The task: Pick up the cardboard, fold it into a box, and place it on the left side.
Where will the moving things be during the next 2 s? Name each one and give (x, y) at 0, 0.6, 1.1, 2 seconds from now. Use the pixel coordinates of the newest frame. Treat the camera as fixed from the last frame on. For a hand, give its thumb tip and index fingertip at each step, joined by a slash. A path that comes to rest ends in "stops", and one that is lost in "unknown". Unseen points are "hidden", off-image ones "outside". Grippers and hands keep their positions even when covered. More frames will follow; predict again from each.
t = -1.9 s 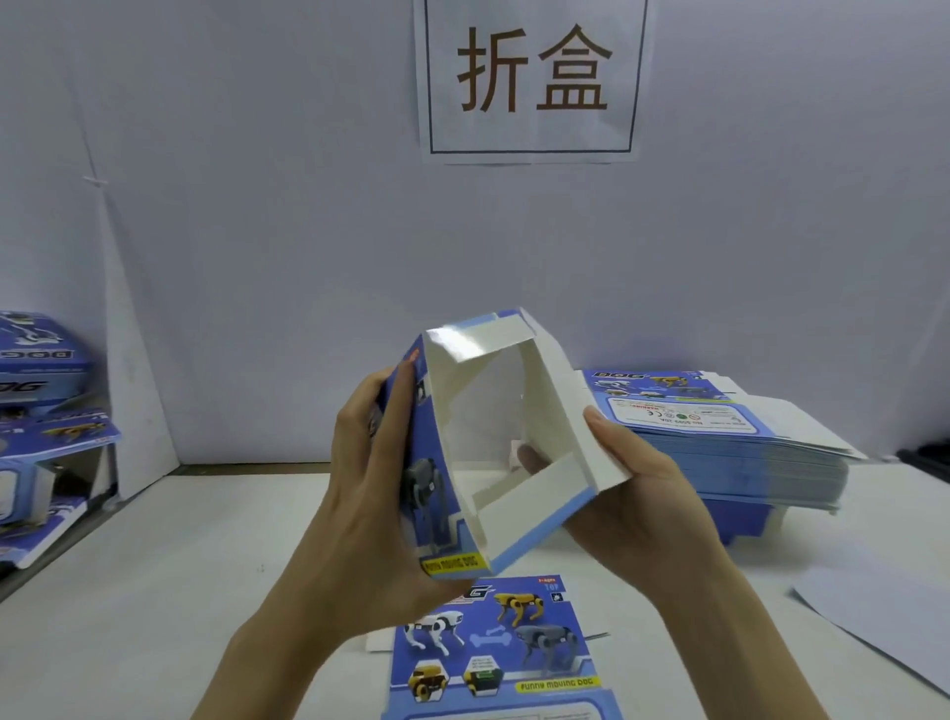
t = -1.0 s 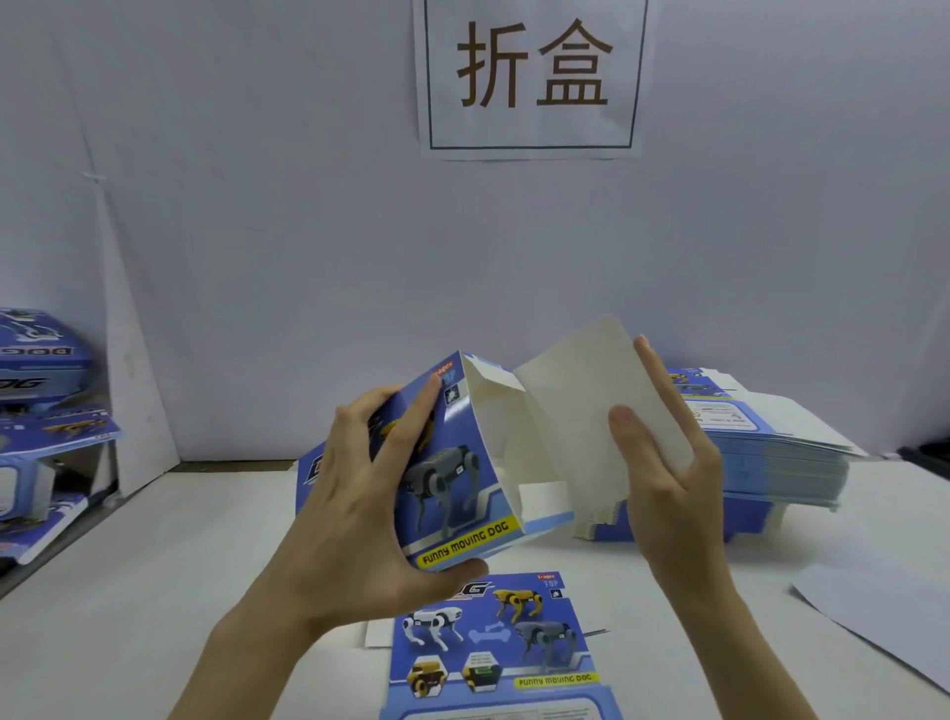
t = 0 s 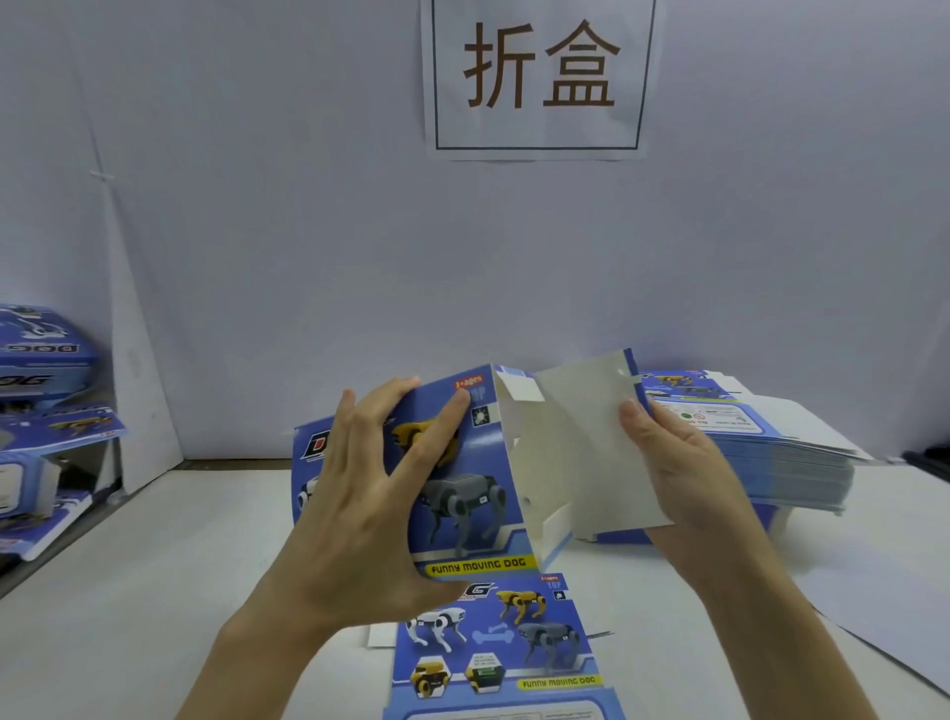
left hand: (498, 570)/(461, 392) (510, 570)/(476, 399) (510, 572)/(473, 396) (516, 585)/(494, 399)
right hand: (624, 403)/(582, 399) (536, 419)/(526, 357) (531, 438)/(522, 354) (499, 505)/(521, 351)

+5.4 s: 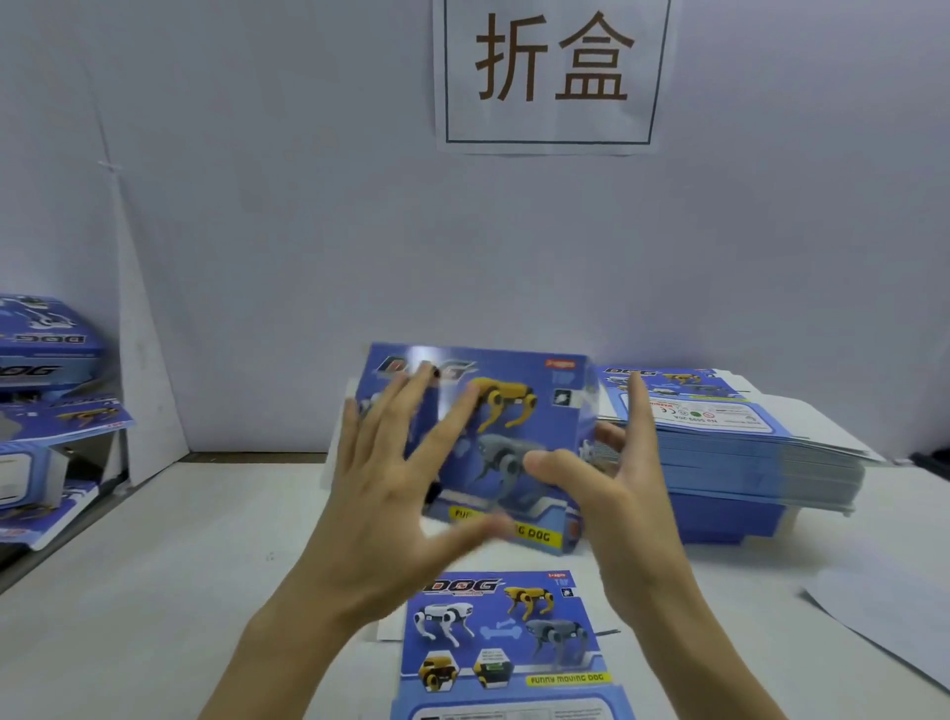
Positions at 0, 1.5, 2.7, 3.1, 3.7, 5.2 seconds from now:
blue robot dog cardboard box: (472, 445) (479, 578) (504, 559) (499, 545) (492, 553) (483, 556)
left hand: (503, 513)/(473, 368) (413, 457)/(435, 446) (451, 548)/(457, 480) (483, 549)/(496, 538) (514, 574)/(426, 467) (515, 586)/(414, 482)
right hand: (525, 477)/(614, 350) (527, 501)/(488, 488) (565, 451)/(549, 439) (585, 455)/(575, 430) (543, 463)/(554, 455) (570, 395)/(554, 395)

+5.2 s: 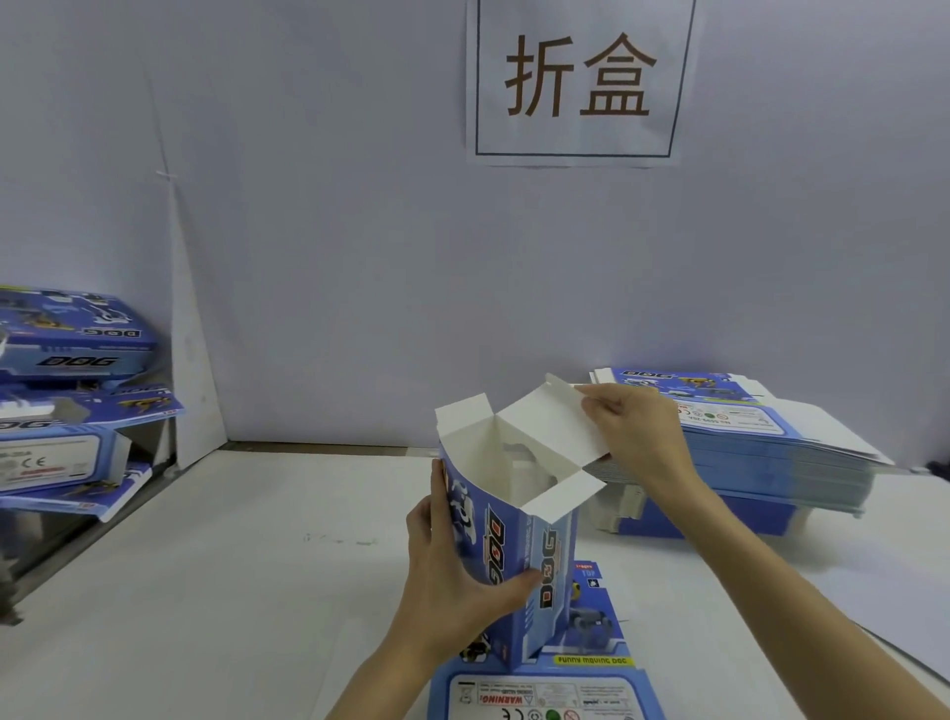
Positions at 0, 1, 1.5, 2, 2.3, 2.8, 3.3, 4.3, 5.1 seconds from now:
blue robot dog cardboard box: (508, 537) (488, 527) (533, 542) (525, 530) (526, 533) (535, 535) (475, 493) outside hidden
blue robot dog cardboard box: (546, 675) (546, 675) (546, 675) (546, 675) (546, 675) (546, 675) (546, 675) (532, 654) (574, 402)
left hand: (538, 564)/(448, 467) (543, 563)/(390, 481) (507, 551)/(451, 482) (498, 553)/(499, 568) (493, 547)/(499, 569) (492, 557)/(493, 556) (424, 539)/(429, 508) (520, 609)/(494, 547) (453, 403)/(449, 355)
right hand: (590, 393)/(575, 393) (582, 483)/(588, 429) (532, 610)/(565, 515) (567, 585)/(587, 494) (569, 579)/(592, 484) (566, 583)/(593, 484) (576, 545)/(544, 482) (529, 648)/(520, 576) (603, 415)/(645, 370)

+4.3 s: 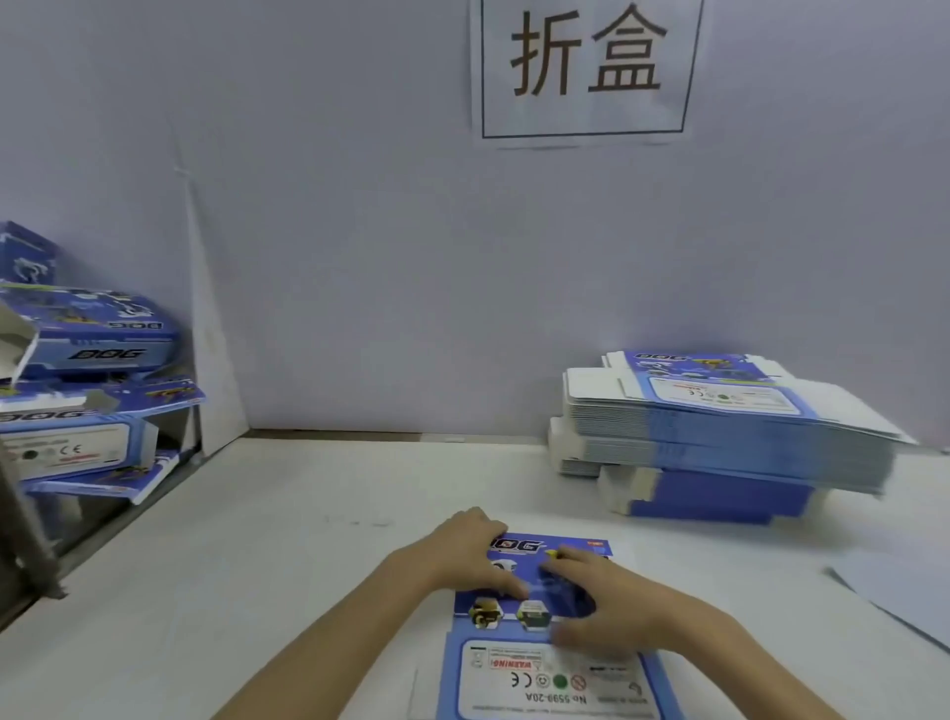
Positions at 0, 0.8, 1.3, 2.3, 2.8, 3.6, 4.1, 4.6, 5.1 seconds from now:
blue robot dog cardboard box: (542, 631) (583, 376) (593, 381) (569, 390) (576, 384) (594, 382) (585, 383) (591, 399) (608, 412)
left hand: (532, 588)/(506, 529) (459, 387)/(455, 340) (503, 407)/(498, 359) (489, 417)/(471, 397) (494, 418)/(479, 394) (542, 480)/(497, 387) (556, 485)/(492, 394) (569, 496)/(522, 396) (575, 511)/(537, 404)
right hand: (540, 626)/(531, 557) (610, 397)/(653, 352) (581, 409)/(602, 355) (624, 399)/(613, 399) (623, 400)/(616, 401) (698, 362)/(647, 334) (656, 394)/(648, 351) (653, 397)/(654, 347) (680, 376)/(688, 360)

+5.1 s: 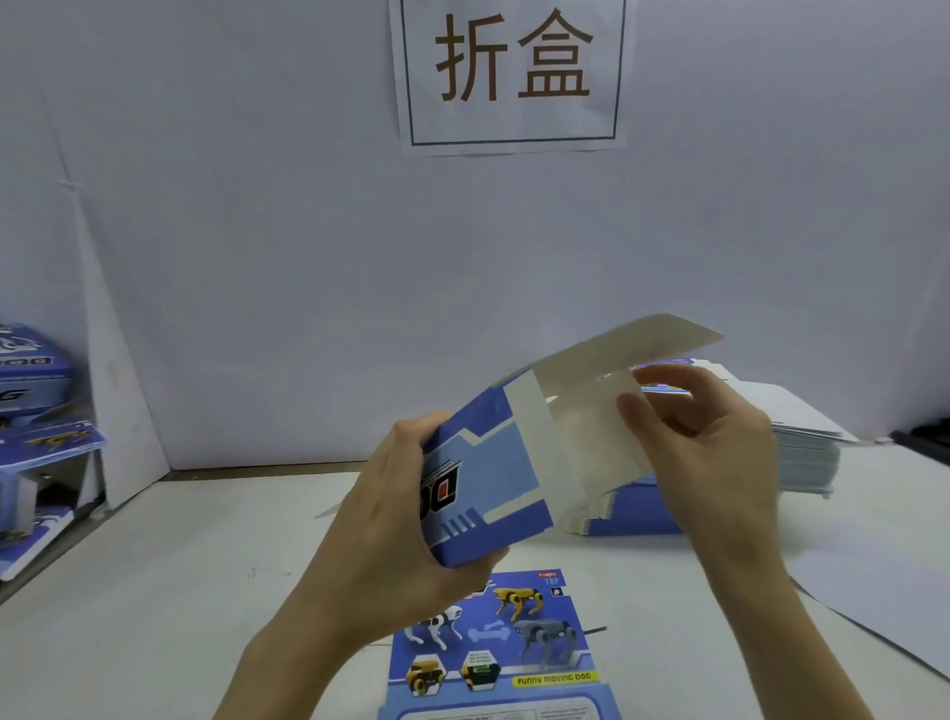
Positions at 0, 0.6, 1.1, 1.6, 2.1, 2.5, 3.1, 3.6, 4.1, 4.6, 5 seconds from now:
blue robot dog cardboard box: (520, 457) (511, 468) (509, 452) (503, 448) (501, 461) (495, 463) (461, 460) (472, 422) (444, 461) (465, 440) (435, 455)
left hand: (514, 556)/(467, 433) (523, 558)/(478, 443) (496, 545)/(455, 411) (490, 550)/(426, 390) (408, 394)/(456, 405) (425, 434)/(463, 480) (366, 454)/(378, 499) (472, 501)/(379, 335) (465, 560)/(415, 370) (503, 560)/(407, 331) (466, 576)/(406, 348)
right hand: (622, 391)/(627, 374) (614, 406)/(601, 401) (633, 365)/(574, 371) (571, 423)/(600, 477) (600, 462)/(604, 493) (581, 444)/(601, 490) (526, 449)/(537, 494) (531, 460)/(525, 463) (605, 376)/(578, 396) (547, 442)/(516, 447) (617, 385)/(605, 361)

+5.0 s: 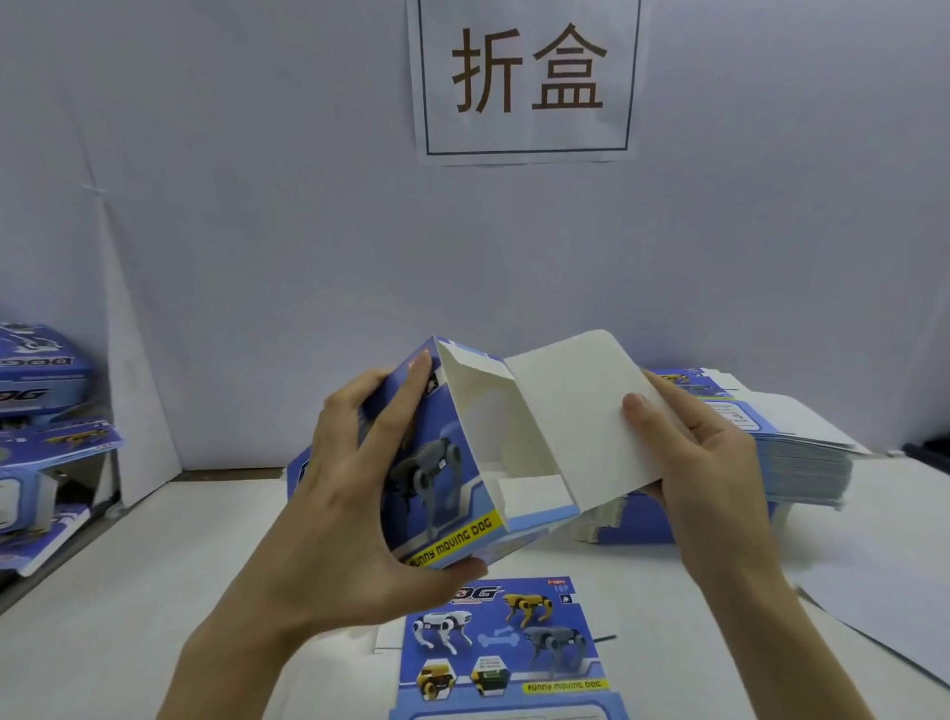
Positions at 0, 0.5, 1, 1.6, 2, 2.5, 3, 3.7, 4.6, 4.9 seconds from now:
blue robot dog cardboard box: (453, 460) (450, 474) (439, 472) (440, 482) (441, 478) (436, 480) (433, 479) (422, 476) (492, 398) (450, 438)
left hand: (484, 580)/(428, 355) (514, 585)/(463, 376) (508, 577)/(450, 377) (514, 570)/(459, 391) (514, 575)/(461, 385) (537, 571)/(469, 386) (534, 564)/(461, 373) (502, 557)/(444, 374) (442, 448)/(342, 348) (436, 474)/(404, 405)
right hand: (631, 394)/(619, 370) (661, 366)/(616, 352) (637, 387)/(610, 389) (597, 397)/(558, 392) (603, 406)/(574, 419) (544, 426)/(523, 367) (519, 474)/(511, 358) (468, 546)/(497, 375) (547, 450)/(618, 363) (580, 440)/(572, 407)

